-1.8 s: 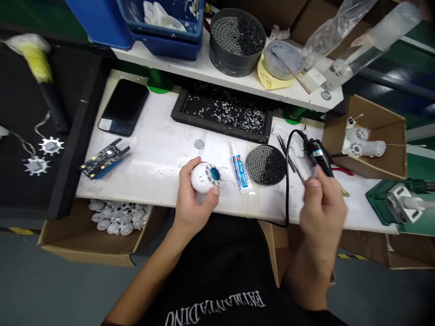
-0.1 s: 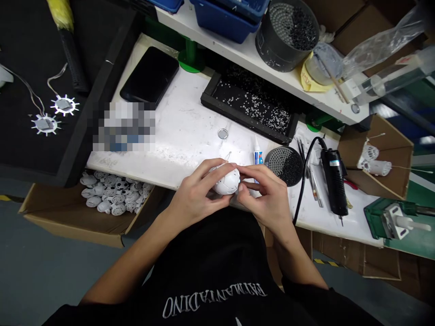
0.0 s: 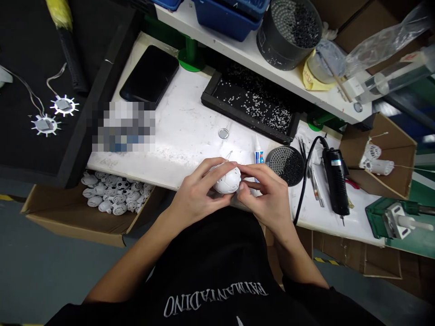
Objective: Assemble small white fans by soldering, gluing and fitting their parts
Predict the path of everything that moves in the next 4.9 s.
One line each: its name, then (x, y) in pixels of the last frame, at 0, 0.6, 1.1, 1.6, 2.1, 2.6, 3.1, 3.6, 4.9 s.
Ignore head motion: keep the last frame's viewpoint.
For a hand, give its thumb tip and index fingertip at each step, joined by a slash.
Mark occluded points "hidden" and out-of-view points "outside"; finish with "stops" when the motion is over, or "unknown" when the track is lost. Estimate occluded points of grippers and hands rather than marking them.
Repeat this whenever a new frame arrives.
white round fan housing: (228, 178) (206, 164) (182, 152) (191, 154) (206, 166) (213, 170) (238, 169) (236, 168) (231, 165)
black tweezers: (304, 158) (304, 158) (304, 158) (304, 158) (304, 158) (309, 164) (303, 152) (320, 160) (256, 183)
small round metal cap: (224, 133) (224, 133) (224, 136) (368, 107) (365, 111) stops
blue-faced round metal cap: (233, 175) (220, 165) (198, 151) (206, 153) (221, 159) (235, 164) (249, 170) (249, 168) (245, 165)
left hand: (228, 189)/(238, 167) (216, 176)/(209, 143) (198, 162)/(185, 134) (204, 163)/(195, 137) (214, 178)/(212, 149) (224, 179)/(216, 152) (254, 182)/(240, 157) (251, 181)/(239, 158) (247, 176)/(235, 156)
right hand: (241, 186)/(235, 167) (239, 157)/(234, 141) (229, 138)/(224, 121) (377, 106)/(387, 98) (334, 177)/(328, 173) (317, 181)/(314, 177) (309, 158)/(304, 153) (320, 166)/(320, 167) (259, 190)/(265, 199)

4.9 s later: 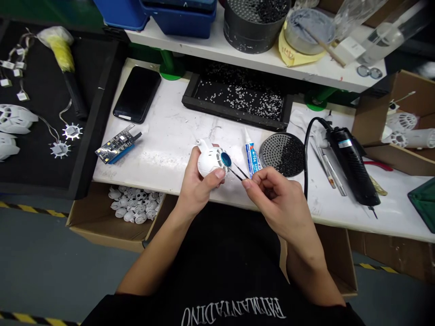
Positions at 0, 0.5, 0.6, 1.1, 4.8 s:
black tweezers: (243, 176) (238, 174) (236, 172) (233, 168) hidden
blue-faced round metal cap: (226, 158) (223, 158) (223, 156) (219, 152) hidden
left hand: (226, 168)/(217, 151) (227, 167)/(212, 152) (226, 166)/(209, 151) (221, 163)/(202, 150) unknown
right hand: (245, 183)/(255, 192) (239, 181)/(247, 191) (237, 179)/(245, 188) (232, 175)/(237, 183) unknown

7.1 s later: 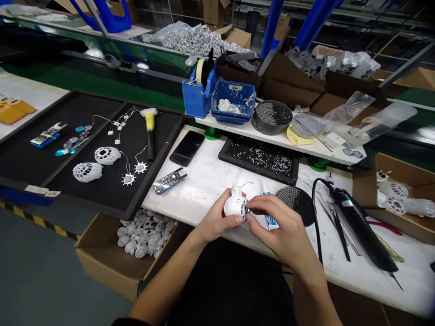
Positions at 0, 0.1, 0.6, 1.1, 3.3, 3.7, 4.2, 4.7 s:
white round fan housing: (235, 206) (234, 207) (234, 207) (233, 209) (227, 208) (189, 204) (188, 220) (241, 241)
black electric screwdriver: (364, 229) (364, 229) (364, 229) (364, 229) (364, 229) (364, 229) (364, 229) (358, 221)
blue-faced round metal cap: (246, 209) (246, 210) (246, 210) (247, 215) hidden (229, 195) (209, 186) (209, 186)
left hand: (245, 219)/(244, 198) (245, 219)/(244, 197) (243, 220)/(242, 198) (242, 223)/(243, 201) (215, 210)/(235, 198) (170, 198)/(203, 196) (170, 221)/(204, 212) (230, 243)/(256, 225)

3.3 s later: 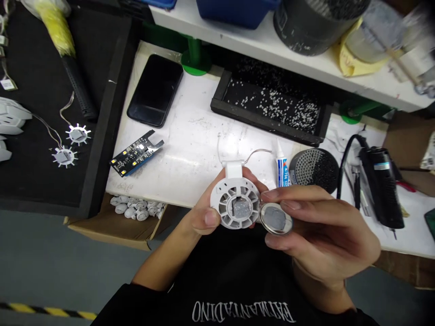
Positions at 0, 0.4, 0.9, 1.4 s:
white round fan housing: (235, 201) (167, 208) (167, 253) (278, 284)
black electric screwdriver: (385, 187) (385, 187) (385, 187) (377, 182)
blue-faced round metal cap: hidden (231, 170) (200, 157) (200, 157)
left hand: (217, 216)/(243, 177) (120, 207)/(192, 185) (120, 276)/(198, 221) (267, 321)/(293, 236)

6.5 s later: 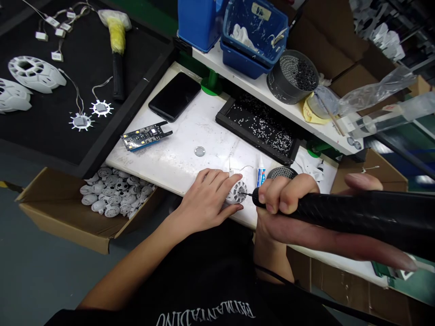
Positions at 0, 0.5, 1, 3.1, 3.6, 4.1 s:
black electric screwdriver: (353, 214) (416, 214) hidden hidden hidden hidden

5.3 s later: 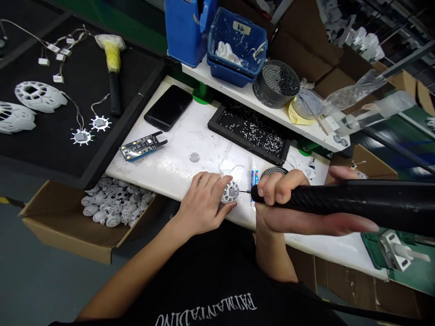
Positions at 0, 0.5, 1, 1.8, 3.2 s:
white round fan housing: (230, 191) (230, 190) (230, 190) (245, 174) (244, 188)
black electric screwdriver: (350, 200) (354, 195) (353, 194) (423, 208) outside
left hand: (235, 203)/(232, 179) (236, 204)/(231, 179) (235, 203)/(232, 179) (246, 188)/(244, 161) (256, 191)/(258, 194)
right hand: (392, 229)/(332, 169) (378, 220)/(332, 168) (375, 217)/(315, 166) outside/(423, 167) outside

